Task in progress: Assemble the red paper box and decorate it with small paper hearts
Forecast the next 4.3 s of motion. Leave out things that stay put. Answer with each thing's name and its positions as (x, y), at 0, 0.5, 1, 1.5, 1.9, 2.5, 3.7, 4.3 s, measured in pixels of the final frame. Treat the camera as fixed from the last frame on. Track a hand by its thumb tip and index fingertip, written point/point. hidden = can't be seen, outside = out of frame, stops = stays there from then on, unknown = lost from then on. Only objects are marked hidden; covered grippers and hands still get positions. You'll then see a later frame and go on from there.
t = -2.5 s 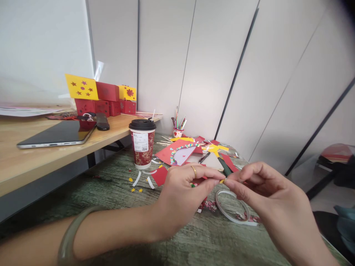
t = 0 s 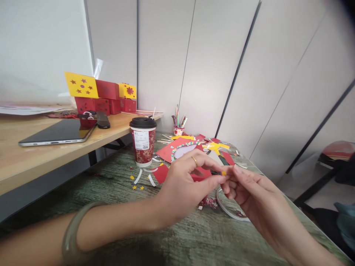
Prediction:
bunch of small blue, pink and yellow paper hearts: (224, 174) (220, 173) (225, 173) (226, 177) (227, 181) (225, 175) stops
left hand: (224, 179)/(225, 173) (224, 181)/(228, 168) (220, 171)/(229, 167) (222, 176)/(229, 172) (225, 183)/(227, 183) (222, 176)/(219, 175) (222, 178)/(223, 179) (221, 179)/(221, 180)
right hand: (232, 169)/(223, 178) (227, 174)/(220, 173) (224, 176)/(222, 174) (232, 170)/(225, 176) (229, 169)/(219, 170) (233, 189)/(232, 186) (232, 189)/(228, 187) (233, 187)/(230, 185)

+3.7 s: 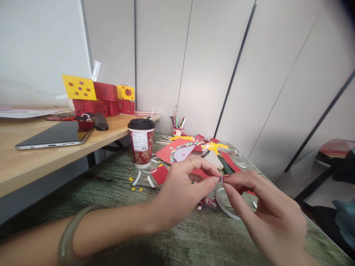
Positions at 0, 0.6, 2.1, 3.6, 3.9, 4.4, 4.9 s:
left hand: (219, 178)/(220, 179) (218, 179)/(218, 180) (217, 181)/(217, 182) (218, 181)/(221, 186) (220, 177)/(222, 179) (222, 175)/(230, 182) (226, 178)/(230, 180)
right hand: (229, 189)/(226, 187) (231, 186)/(227, 184) (231, 188)/(227, 185) (230, 186)/(231, 189) (234, 183)/(231, 173) (227, 183)/(225, 174) (228, 183)/(224, 175)

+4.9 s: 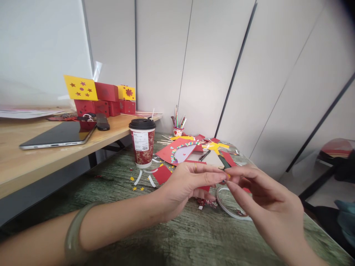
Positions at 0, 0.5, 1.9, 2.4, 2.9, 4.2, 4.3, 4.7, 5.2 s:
right hand: (229, 182)/(225, 174) (230, 182)/(226, 176) (230, 184)/(225, 177) (230, 183)/(227, 175) (228, 184)/(226, 178) (236, 177)/(230, 173) (237, 178)/(230, 172) (227, 185)/(226, 173) (230, 186)/(229, 174)

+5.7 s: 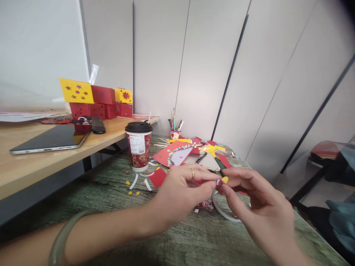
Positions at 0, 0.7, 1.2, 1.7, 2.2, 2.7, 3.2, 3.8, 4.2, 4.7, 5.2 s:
bunch of small blue, pink and yellow paper hearts: (222, 181) (220, 179) (221, 179) (219, 179) (220, 179) (221, 180) (222, 179) (203, 241) (202, 243) (212, 188) (220, 186)
left hand: (216, 184)/(228, 181) (216, 183)/(226, 180) (217, 184)/(228, 179) (214, 180)/(224, 180) (214, 180)/(221, 178) (216, 180)/(221, 178) (216, 180)/(220, 175) (207, 168)/(211, 163) (205, 169)/(213, 168) (206, 171)/(204, 168) (218, 188)/(222, 184)
right hand: (225, 186)/(224, 174) (224, 193)/(221, 184) (225, 190)/(221, 186) (224, 185)/(223, 189) (225, 183)/(223, 188) (224, 184)/(225, 188) (232, 174)/(226, 177) (212, 194)/(210, 197) (211, 233)/(203, 242) (216, 189)/(216, 192) (221, 184)/(221, 186)

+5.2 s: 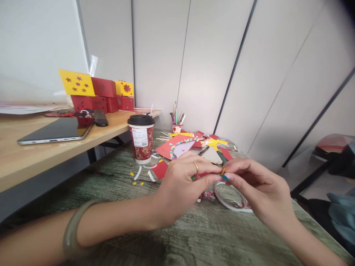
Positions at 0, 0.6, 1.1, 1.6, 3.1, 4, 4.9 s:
bunch of small blue, pink and yellow paper hearts: (224, 175) (222, 173) (222, 170) (223, 169) (221, 173) (218, 164) (219, 174)
left hand: (221, 178)/(225, 174) (217, 174)/(222, 177) (220, 171)/(222, 176) (225, 173)/(228, 179) (224, 179)/(226, 175) (216, 166)/(222, 171) (215, 174)/(217, 176)
right hand: (224, 174)/(225, 176) (226, 177)/(224, 173) (225, 175)/(219, 164) (223, 175)/(217, 167) (225, 174)/(220, 171) (228, 170)/(227, 170) (224, 178)/(225, 182)

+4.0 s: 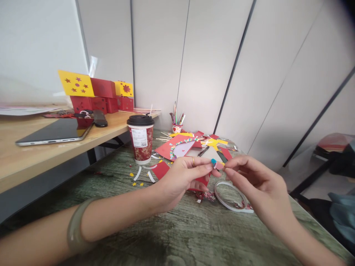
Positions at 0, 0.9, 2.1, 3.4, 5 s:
bunch of small blue, pink and yellow paper hearts: (218, 164) (219, 174) (218, 224) stops
thin roll of white double-sided tape: (231, 196) (231, 196) (231, 196) (249, 160) (209, 142)
left hand: (216, 167)/(221, 171) (215, 175)/(217, 177) (191, 175)/(193, 183) (236, 175)/(232, 169) (217, 152)/(216, 137)
right hand: (228, 170)/(227, 171) (224, 178)/(225, 182) (236, 191)/(233, 194) (255, 159)/(247, 157) (211, 170)/(212, 165)

